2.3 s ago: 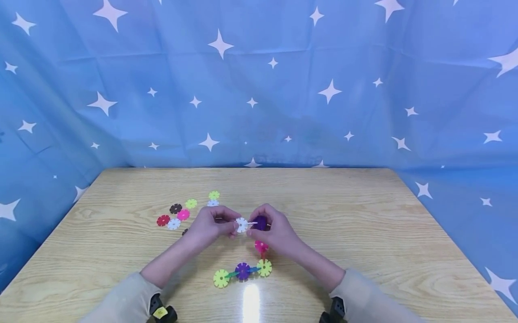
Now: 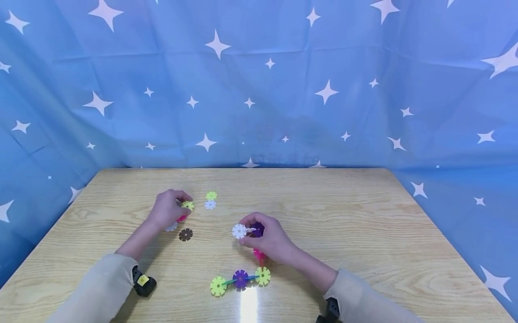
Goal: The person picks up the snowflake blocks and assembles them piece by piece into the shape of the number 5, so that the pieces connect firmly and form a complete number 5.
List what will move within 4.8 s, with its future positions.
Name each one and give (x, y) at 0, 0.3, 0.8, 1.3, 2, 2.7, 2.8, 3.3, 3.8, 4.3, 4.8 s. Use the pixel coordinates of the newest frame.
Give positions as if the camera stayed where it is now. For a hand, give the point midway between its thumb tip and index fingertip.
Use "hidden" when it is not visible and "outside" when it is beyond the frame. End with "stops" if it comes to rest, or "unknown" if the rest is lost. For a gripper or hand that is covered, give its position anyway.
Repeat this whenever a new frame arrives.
multicolored snowflake block assembly: (259, 255) (260, 254) (261, 249) (260, 250) (259, 252) (260, 256) (261, 257) (264, 258) (263, 260) (264, 260) (268, 263)
lime snowflake block: (189, 205) (191, 208) (209, 216) (220, 226) (226, 227) (228, 233) (227, 235) (231, 238) stops
left hand: (197, 207) (197, 206) (214, 214) (226, 222) (230, 226) (232, 232) (231, 233) (234, 238) (231, 240) (231, 241) (228, 235)
right hand: (246, 234) (247, 233) (249, 229) (247, 230) (246, 232) (242, 239) (242, 242) (244, 243) (241, 243) stops

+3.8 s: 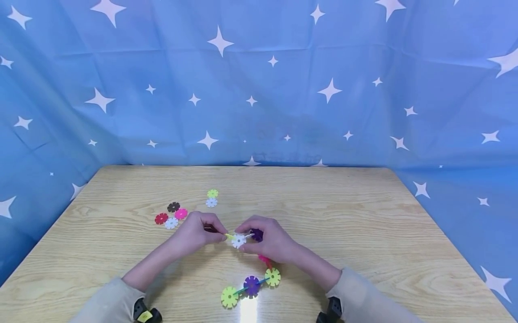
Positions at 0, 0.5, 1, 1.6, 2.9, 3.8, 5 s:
multicolored snowflake block assembly: (265, 258) (265, 258) (269, 261) (271, 262) (273, 264) (272, 262) (279, 269)
white snowflake block: (211, 203) (211, 203) (211, 203) (211, 203) (210, 214) (219, 231) (228, 239)
left hand: (232, 238) (233, 239) (229, 233) (217, 202) (218, 217) (225, 230) (234, 238)

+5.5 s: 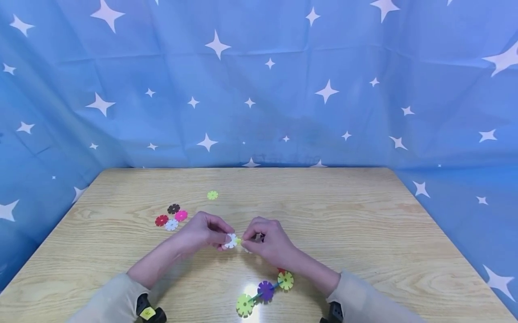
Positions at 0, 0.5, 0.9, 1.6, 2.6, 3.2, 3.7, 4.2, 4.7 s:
lime snowflake block: (239, 242) (237, 236) (241, 235) (243, 240) (245, 241) (248, 236) (246, 242) stops
lime snowflake block: (212, 195) (212, 195) (212, 195) (212, 195) (213, 194) (213, 197) (213, 207) (215, 220) (221, 237)
left hand: (237, 238) (233, 234) (233, 233) (232, 229) (219, 194) (220, 197) (221, 207) (221, 219) (226, 238)
right hand: (247, 244) (245, 237) (239, 238) (238, 243) (239, 247) (241, 244) (240, 248) stops

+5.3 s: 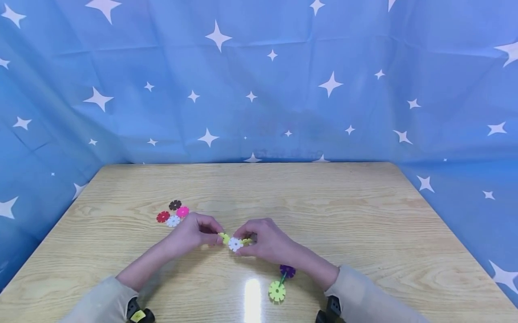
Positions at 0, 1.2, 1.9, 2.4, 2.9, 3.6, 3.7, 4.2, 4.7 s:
multicolored snowflake block assembly: (287, 270) (286, 270) (285, 268) (282, 232) (278, 225) (274, 219) stops
brown snowflake block: (189, 230) (189, 230) (189, 230) (189, 230) (189, 230) (192, 233) (194, 233) (204, 241) (214, 243)
left hand: (229, 240) (229, 243) (228, 243) (224, 240) (194, 221) (203, 236) (204, 235) (212, 237) (221, 240)

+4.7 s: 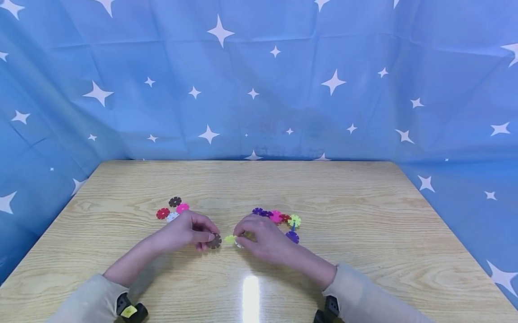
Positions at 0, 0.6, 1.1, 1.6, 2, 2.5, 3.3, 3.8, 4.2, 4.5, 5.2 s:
lime snowflake block: (230, 240) (229, 241) (228, 243) (228, 246) (229, 247) (232, 244) (237, 244) (239, 245) (238, 244) (239, 243) (242, 242)
brown snowflake block: (215, 240) (217, 243) (217, 244) (219, 247) (221, 248) (223, 245) (225, 245) (226, 248) (227, 247) stops
white snowflake block: (172, 216) (172, 216) (172, 216) (172, 216) (172, 216) (172, 216) (172, 216) (173, 217) (174, 217) (175, 219) (194, 230)
left hand: (221, 238) (225, 238) (226, 240) (225, 245) (224, 245) (225, 241) (225, 240) (190, 214) (181, 219) (185, 222) (201, 231)
right hand: (241, 241) (238, 243) (237, 245) (237, 247) (237, 248) (233, 249) (232, 251) (234, 252) (234, 251) (236, 250) (238, 249)

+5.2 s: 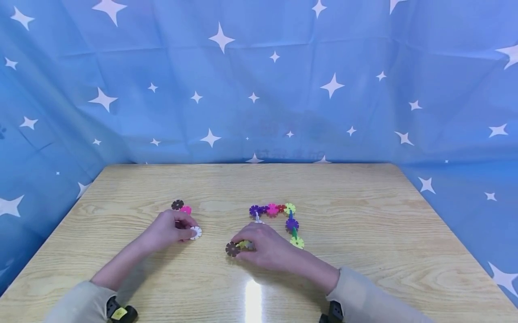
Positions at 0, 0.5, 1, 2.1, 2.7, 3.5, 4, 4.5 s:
brown snowflake block: (232, 249) (232, 249) (231, 248) (229, 255) (231, 254) (239, 255) (240, 257) hidden
white snowflake block: (196, 232) (214, 244) (220, 246) (222, 251) (223, 249) (230, 251) (231, 253) (233, 255)
left hand: (203, 233) (220, 244) (225, 247) (226, 252) (226, 252) (232, 253) (233, 253) (206, 233)

